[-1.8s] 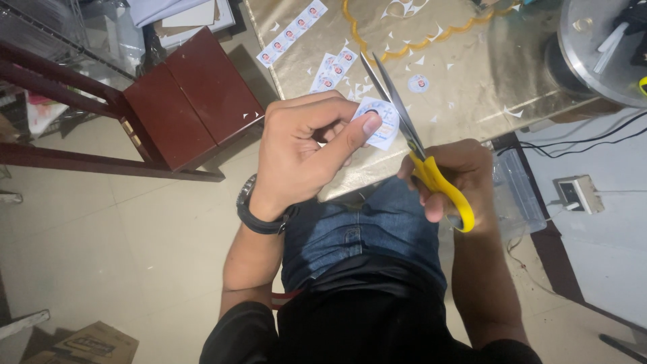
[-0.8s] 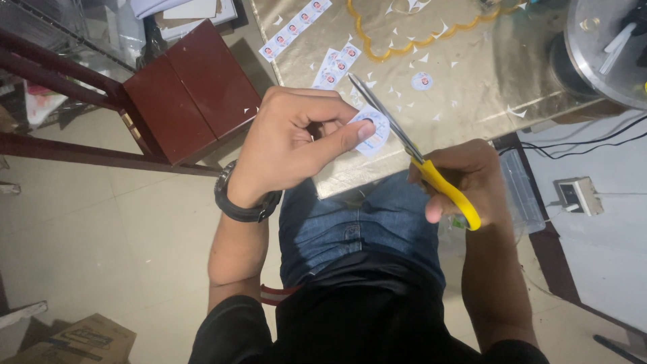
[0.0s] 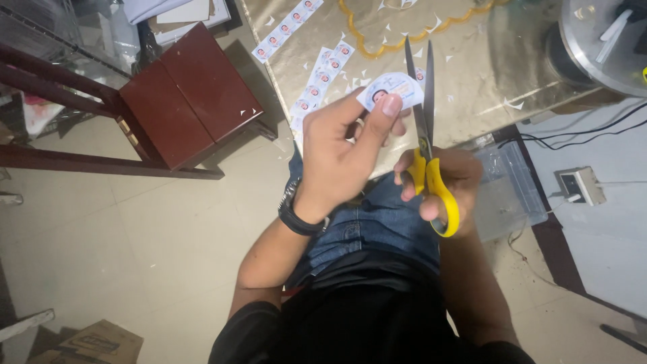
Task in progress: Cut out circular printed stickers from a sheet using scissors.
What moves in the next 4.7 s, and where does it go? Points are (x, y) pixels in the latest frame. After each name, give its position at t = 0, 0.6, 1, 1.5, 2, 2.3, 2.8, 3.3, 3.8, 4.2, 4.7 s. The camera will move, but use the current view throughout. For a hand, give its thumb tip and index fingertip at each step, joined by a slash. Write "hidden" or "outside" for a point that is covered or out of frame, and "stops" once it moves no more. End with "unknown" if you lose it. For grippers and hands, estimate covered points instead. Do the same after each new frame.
yellow-handled scissors: (426, 154) (427, 158) (423, 155) (427, 152) (432, 151) (433, 152) (440, 159) (437, 159) (437, 162) (430, 157) (429, 157)
single round baby-photo sticker: (392, 94) (399, 109) (399, 109) (400, 110) (399, 113) (396, 116) (398, 126) (392, 127) (385, 129) stops
left hand: (395, 103)/(402, 108) (407, 122)/(407, 161) (402, 119)/(394, 146) (394, 115)/(392, 128) (395, 115)/(391, 130) (392, 117)/(388, 131) (396, 126)/(386, 144) (389, 124)/(379, 143) (383, 127)/(365, 145) stops
right hand: (431, 217)/(403, 163) (434, 226)/(404, 170) (435, 221)/(398, 168) (439, 221)/(400, 165) (450, 221)/(413, 165) (451, 219)/(417, 169) (462, 222)/(424, 176) (454, 218)/(425, 177) (455, 227)/(431, 185) (459, 217)/(414, 176) (456, 215)/(415, 179)

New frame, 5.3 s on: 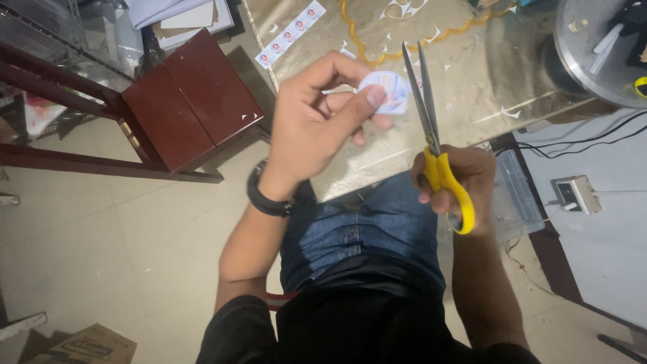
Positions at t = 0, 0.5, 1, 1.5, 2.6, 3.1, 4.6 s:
yellow-handled scissors: (435, 150) (439, 145) (439, 149) (438, 149) (442, 155) (439, 158) (416, 160)
single round baby-photo sticker: (384, 93) (412, 97) (411, 102) (411, 101) (404, 112) (390, 117) (379, 117)
left hand: (377, 95)/(381, 82) (406, 116)/(405, 123) (408, 123)/(412, 120) (408, 122)/(411, 125) (399, 129)/(394, 143) (385, 130)/(381, 140) (372, 126)/(373, 121)
right hand: (444, 208)/(417, 169) (449, 213)/(410, 161) (449, 219)/(412, 163) (448, 220)/(410, 164) (458, 221)/(427, 176) (445, 214)/(433, 183) (425, 222)/(399, 173)

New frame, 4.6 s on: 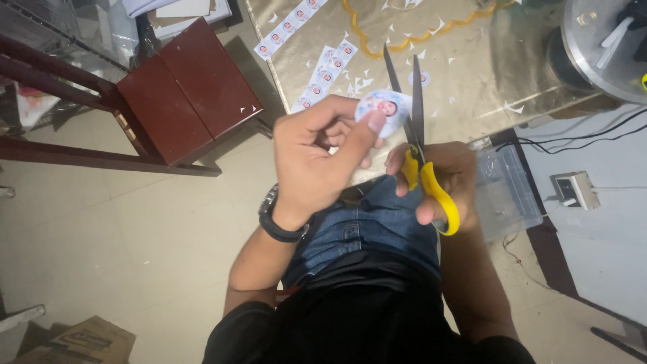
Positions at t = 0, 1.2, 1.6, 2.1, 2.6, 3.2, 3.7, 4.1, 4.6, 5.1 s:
yellow-handled scissors: (419, 157) (421, 149) (424, 150) (433, 157) (431, 158) (480, 90) (487, 96) (480, 98) (472, 98) (469, 100)
single round baby-photo sticker: (383, 112) (385, 116) (387, 116) (391, 124) (384, 128) (389, 103) (424, 65) (424, 70) (416, 67) (413, 80)
left hand: (376, 121)/(377, 116) (380, 128)/(384, 124) (382, 128)/(385, 124) (385, 129)/(385, 132) (377, 129)/(377, 133) (389, 99)/(387, 97) (422, 61)/(423, 57) (426, 79)/(430, 56) (416, 79)/(423, 52) (306, 104)/(288, 87)
right hand: (426, 219)/(400, 169) (439, 216)/(405, 171) (442, 215)/(410, 174) (454, 221)/(422, 176) (442, 211)/(430, 180) (452, 92)/(467, 95) (458, 93)/(478, 93) (451, 96)/(473, 95) (445, 97)/(467, 95) (439, 100)/(461, 100)

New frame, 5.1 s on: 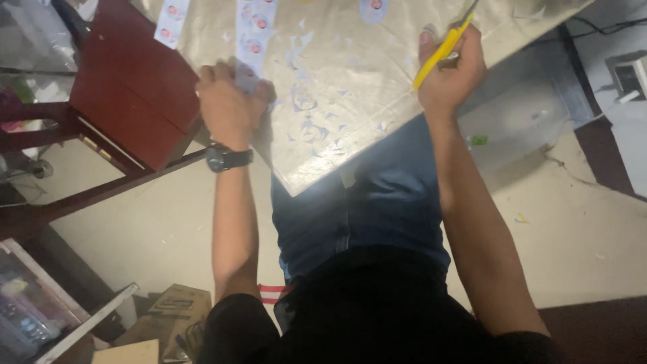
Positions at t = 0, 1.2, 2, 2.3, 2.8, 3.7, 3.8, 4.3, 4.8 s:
yellow-handled scissors: (462, 25) (475, 24) (442, 53) (349, 72) (360, 97) (305, 232) (303, 223) (298, 219) (298, 214)
strip of five baby-photo stickers: (254, 45) (277, 60) (103, 121) (141, 185) (68, 272) (73, 324) (92, 316) (97, 317) (98, 312)
left hand: (261, 87)/(233, 74) (287, 72)/(262, 55) (221, 81)/(236, 45) (234, 138)/(243, 94) (169, 175)/(176, 155) (177, 206)/(187, 182) (194, 207)/(207, 186) (195, 212)/(201, 183) (196, 213)/(207, 187)
right hand: (422, 36)/(450, 28) (441, 41)/(462, 39) (388, 93)/(398, 57) (294, 141)/(308, 90) (297, 179)/(305, 105) (325, 333)/(290, 216) (322, 323)/(292, 213) stops

